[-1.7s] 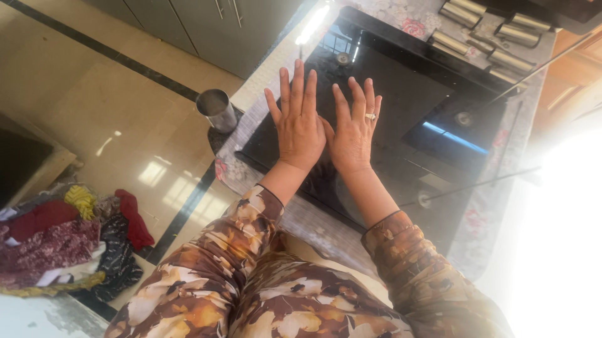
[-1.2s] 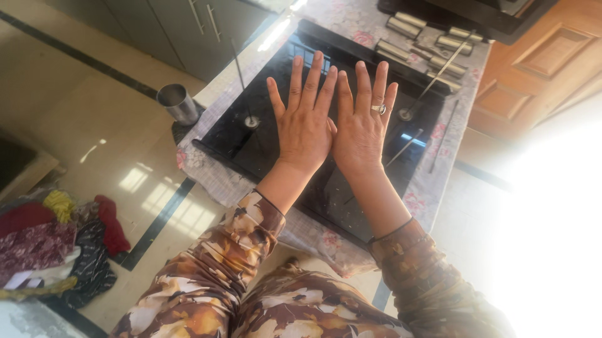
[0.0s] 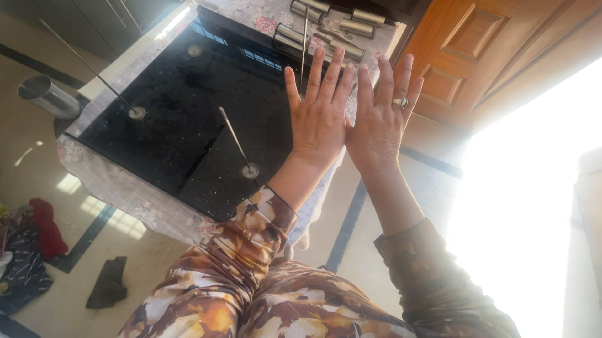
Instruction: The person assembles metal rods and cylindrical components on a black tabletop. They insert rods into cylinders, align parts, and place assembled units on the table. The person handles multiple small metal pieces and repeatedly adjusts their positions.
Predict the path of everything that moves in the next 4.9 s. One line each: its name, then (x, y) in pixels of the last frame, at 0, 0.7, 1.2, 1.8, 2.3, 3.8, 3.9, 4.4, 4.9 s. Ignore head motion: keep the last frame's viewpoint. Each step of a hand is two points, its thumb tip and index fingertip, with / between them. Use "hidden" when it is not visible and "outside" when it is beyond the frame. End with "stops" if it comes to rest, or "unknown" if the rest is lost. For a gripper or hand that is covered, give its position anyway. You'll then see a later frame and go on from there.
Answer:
thin metal rod: (344, 111) (344, 111) (344, 111) (349, 90) (348, 60) (197, 31) (195, 25) (182, 3) outside
left hand: (344, 107)/(350, 69) (348, 109)/(344, 110) (342, 117)/(339, 122) (343, 112)/(339, 114) (350, 93)/(343, 97) (153, 59)/(149, 55) (153, 48)/(149, 49) (141, 11)/(138, 12) outside
right hand: (347, 109)/(363, 70) (353, 118)/(368, 96) (350, 122)/(358, 105) (348, 102)/(348, 101) (349, 85)/(349, 85) (139, 48)/(143, 44) (141, 42)/(143, 36) (128, 3)/(130, 2) outside

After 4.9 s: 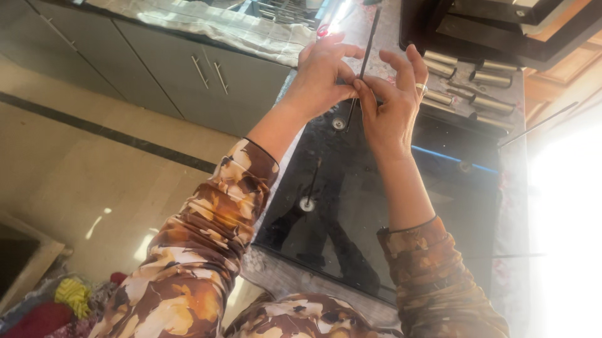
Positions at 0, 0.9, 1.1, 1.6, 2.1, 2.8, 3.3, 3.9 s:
thin metal rod: (363, 69) (338, 97) stops
left hand: (358, 94)/(355, 87) (333, 107)/(333, 104) stops
right hand: (357, 87)/(359, 83) (333, 101)/(335, 96) (333, 102)/(335, 97) (333, 101)/(335, 98) (332, 101)/(335, 97) (331, 100)/(335, 97) (329, 99)/(331, 95) (328, 98)/(331, 94)

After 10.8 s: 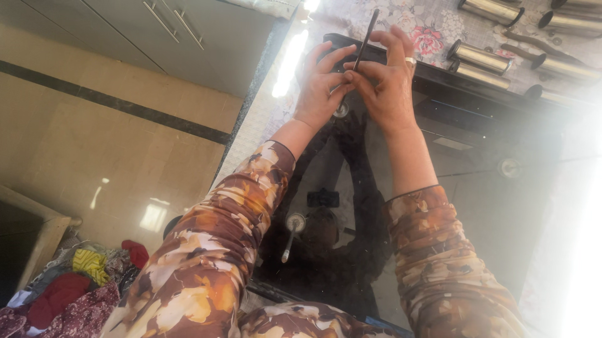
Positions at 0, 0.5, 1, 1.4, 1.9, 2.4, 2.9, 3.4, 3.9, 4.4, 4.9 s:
thin metal rod: (358, 59) (361, 61) (357, 58) (358, 60) (356, 59) (363, 61) (387, 113) stops
left hand: (352, 86)/(351, 81) (354, 89)/(356, 86) (345, 101)/(340, 98) (346, 100)/(346, 98) (342, 104)/(340, 102) (345, 107)/(344, 102) (347, 103)/(345, 66) (541, 271)/(597, 244) outside outside outside
right hand: (349, 79)/(353, 70) (348, 73)/(360, 81) (345, 83)/(353, 76) (344, 80)/(358, 83) (345, 77)/(356, 77) (349, 80)/(361, 77) (355, 136)/(394, 93) (450, 254)/(548, 206) outside outside outside

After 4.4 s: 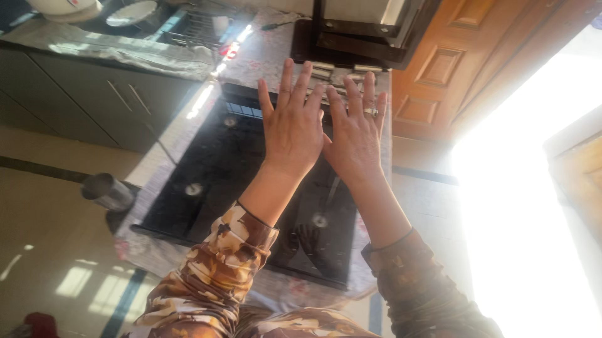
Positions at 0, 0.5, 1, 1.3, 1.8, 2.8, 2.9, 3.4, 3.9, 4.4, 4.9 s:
steel cylinder tube: (369, 68) (369, 68) (369, 68) (369, 68) (369, 68) (369, 68) (369, 68) (369, 68) (364, 112) (371, 100) (378, 98)
round metal end cap: hidden hidden hidden hidden (397, 70) (397, 70) (396, 70) (390, 72) (384, 73) (448, 65) (537, 96)
left hand: (320, 110)/(320, 87) (402, 136)/(402, 112) (423, 131)/(421, 110) (406, 124)/(402, 109) (384, 116)/(383, 104) (364, 113)/(363, 103) (362, 115)/(362, 108) (357, 120)/(355, 112) (367, 111)/(353, 102) (399, 94)/(385, 84) (433, 101)/(419, 90)
right hand: (318, 126)/(330, 89) (400, 147)/(418, 110) (426, 146)/(441, 109) (421, 137)/(428, 102) (396, 127)/(399, 101) (376, 119)/(376, 100) (375, 120)/(375, 103) (370, 119)/(371, 118) (370, 112)/(371, 102) (388, 101)/(394, 87) (411, 112)/(424, 95)

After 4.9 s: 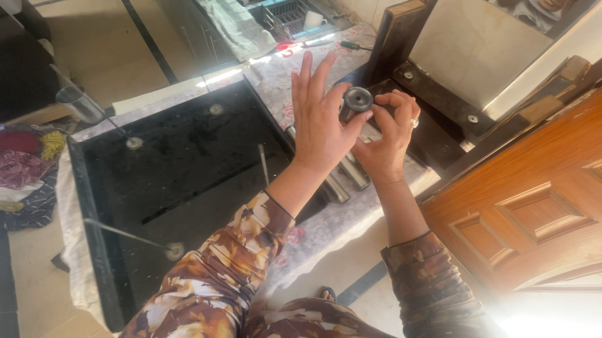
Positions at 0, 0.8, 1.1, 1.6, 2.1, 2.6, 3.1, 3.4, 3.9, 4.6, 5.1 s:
steel cylinder tube: (353, 108) (254, 143) (260, 134) (278, 127) (287, 126) (292, 129) (291, 141) (291, 151) stops
round metal end cap: (358, 98) (252, 133) (256, 126) (274, 118) hidden hidden hidden hidden hidden hidden (260, 146)
left hand: (367, 116)/(350, 94) (315, 126)/(294, 95) (314, 134)/(298, 108) (312, 148)/(301, 127) (309, 152)/(300, 134) (278, 142)/(290, 131) (273, 157)/(285, 149) (272, 161)/(283, 153) (272, 164)/(283, 157) (268, 166)/(277, 158) (260, 170)/(266, 162)
right hand: (350, 122)/(367, 108) (305, 134)/(315, 124) (308, 139)/(313, 127) (304, 152)/(312, 140) (305, 154)/(311, 142) (302, 158)/(311, 144) (299, 170)/(306, 158) (300, 178)/(306, 166) (300, 181)/(307, 168) stops

